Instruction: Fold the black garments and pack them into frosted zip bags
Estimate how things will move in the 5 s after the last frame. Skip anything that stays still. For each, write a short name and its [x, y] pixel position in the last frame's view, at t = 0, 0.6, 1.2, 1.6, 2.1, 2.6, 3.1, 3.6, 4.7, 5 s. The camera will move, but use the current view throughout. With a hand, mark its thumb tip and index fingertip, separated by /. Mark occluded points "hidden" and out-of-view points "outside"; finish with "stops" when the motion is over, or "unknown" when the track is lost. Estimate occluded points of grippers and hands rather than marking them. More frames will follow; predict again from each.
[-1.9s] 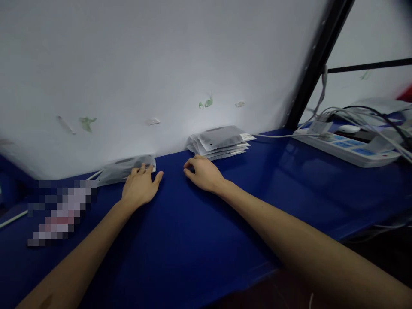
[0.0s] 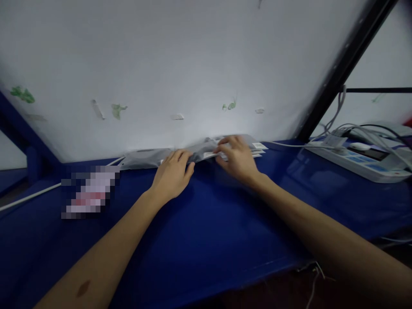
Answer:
frosted zip bag with white label: [205, 150] [205, 186] [209, 197] [208, 196] [204, 196] [205, 196] [206, 197] [214, 204] [213, 203] [196, 202]
left hand: [193, 164]/[193, 157] [206, 175]/[198, 181] [222, 187]/[215, 172] [217, 183]/[209, 174] [214, 182]/[207, 174] [219, 183]/[205, 170] [219, 185]/[205, 168] [230, 190]/[216, 174] [226, 191]/[209, 170] [206, 188]/[208, 173]
right hand: [220, 155]/[216, 153] [213, 158]/[216, 165] [214, 163]/[215, 167] [226, 185]/[230, 190] [232, 178]/[231, 175] [232, 174]/[235, 168] [233, 174]/[235, 167] [229, 185]/[225, 182] [246, 170]/[250, 173] [245, 164]/[248, 161]

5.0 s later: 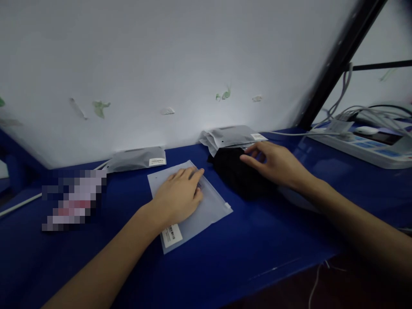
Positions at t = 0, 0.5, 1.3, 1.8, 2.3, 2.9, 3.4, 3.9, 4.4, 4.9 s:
frosted zip bag with white label: [188, 204] [167, 209] [167, 208] [168, 210] [118, 210] stops
black garment: [243, 172] [225, 183] [227, 181] [222, 177] [227, 178] [219, 176] [219, 174] [217, 174] stops
left hand: [199, 187]/[202, 171] [193, 173]/[193, 173] [213, 197]/[213, 194] [209, 195]/[201, 198] [188, 175]/[176, 187] [182, 174]/[172, 185] [181, 175]/[175, 176] [170, 165]/[173, 164] [171, 173]/[174, 172] [168, 167]/[170, 168]
right hand: [242, 158]/[245, 155] [227, 196]/[242, 194] [223, 175]/[231, 175] [215, 182]/[222, 185] unknown

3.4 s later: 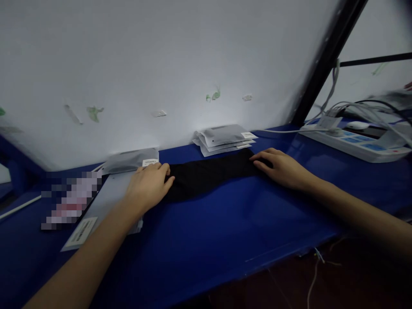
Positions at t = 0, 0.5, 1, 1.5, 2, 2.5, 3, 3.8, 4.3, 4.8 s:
black garment: [209, 174] [208, 174] [207, 175] [206, 175] [208, 174] [211, 169] [224, 198] [219, 196] [220, 196] [223, 197]
left hand: [172, 176]/[167, 178] [161, 167]/[165, 165] [164, 175]/[167, 174] [160, 169]/[162, 170] [167, 173]/[167, 171] [158, 165]/[159, 162] [159, 258]/[169, 243] [168, 266]/[175, 236] [168, 267]/[175, 236] [169, 269]/[177, 237]
right hand: [255, 163]/[249, 161] [256, 153]/[250, 150] [246, 150]/[246, 153] [248, 150]/[248, 153] [252, 152]/[245, 152] [267, 142]/[262, 141] [312, 203]/[294, 185] [305, 211]/[286, 192] [306, 211]/[288, 192] [310, 214]/[293, 194]

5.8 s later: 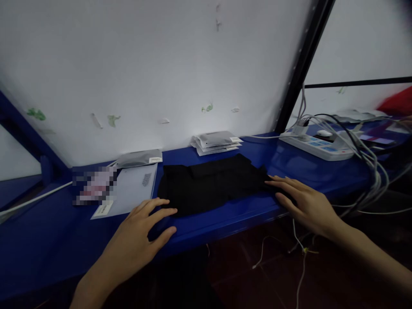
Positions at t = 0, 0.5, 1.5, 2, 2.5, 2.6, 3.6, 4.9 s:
black garment: [211, 184] [212, 191] [214, 192] [216, 196] [216, 194] [216, 195] [216, 196] [214, 190]
left hand: [172, 226]/[177, 210] [166, 228]/[169, 214] [189, 159]/[189, 157] [191, 171]/[190, 169] [191, 172]/[190, 169] [191, 172]/[190, 169] [191, 175]/[190, 170] [189, 182]/[191, 176]
right hand: [276, 195]/[266, 183] [277, 185]/[266, 173] [236, 143]/[234, 139] [229, 162]/[228, 157] [230, 162]/[229, 157] [230, 162]/[229, 157] [232, 154]/[231, 153] [248, 171]/[240, 157]

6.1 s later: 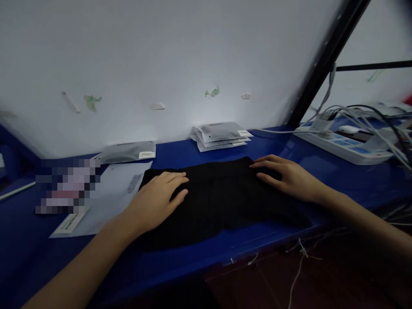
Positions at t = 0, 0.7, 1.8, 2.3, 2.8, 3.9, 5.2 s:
black garment: [216, 201] [217, 200] [216, 204] [204, 180] [205, 184] [205, 181] [214, 178]
left hand: [186, 190]/[189, 181] [186, 191]/[190, 181] [142, 243]/[153, 233] [152, 173]/[155, 174] [156, 177]/[155, 180] [150, 177]/[154, 178] [225, 216]/[219, 207]
right hand: [258, 175]/[249, 169] [257, 174]/[248, 169] [314, 223]/[298, 218] [243, 159]/[240, 159] [250, 161]/[247, 161] [252, 161]/[253, 161] [260, 135]/[249, 136]

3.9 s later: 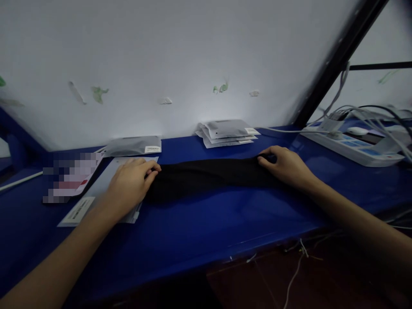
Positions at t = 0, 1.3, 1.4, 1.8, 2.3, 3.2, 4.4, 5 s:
frosted zip bag with white label: [106, 189] [106, 189] [106, 189] [106, 189] [106, 189] [181, 160] [176, 163] [161, 163]
black garment: [211, 177] [222, 174] [224, 172] [190, 183] [234, 181] [230, 181] [253, 209] [197, 190]
left hand: [156, 170]/[159, 172] [233, 211]/[226, 202] [235, 214]/[228, 206] [235, 223]/[230, 215] [187, 202]/[189, 202] [181, 174]/[185, 174] [182, 176]/[185, 175] [173, 176]/[179, 176]
right hand: [259, 159]/[259, 159] [271, 130]/[259, 132] [263, 116]/[250, 117] [172, 166]/[167, 157] [228, 165]/[222, 159] [247, 156]/[245, 161] [245, 177]/[240, 173] [194, 166]/[189, 162]

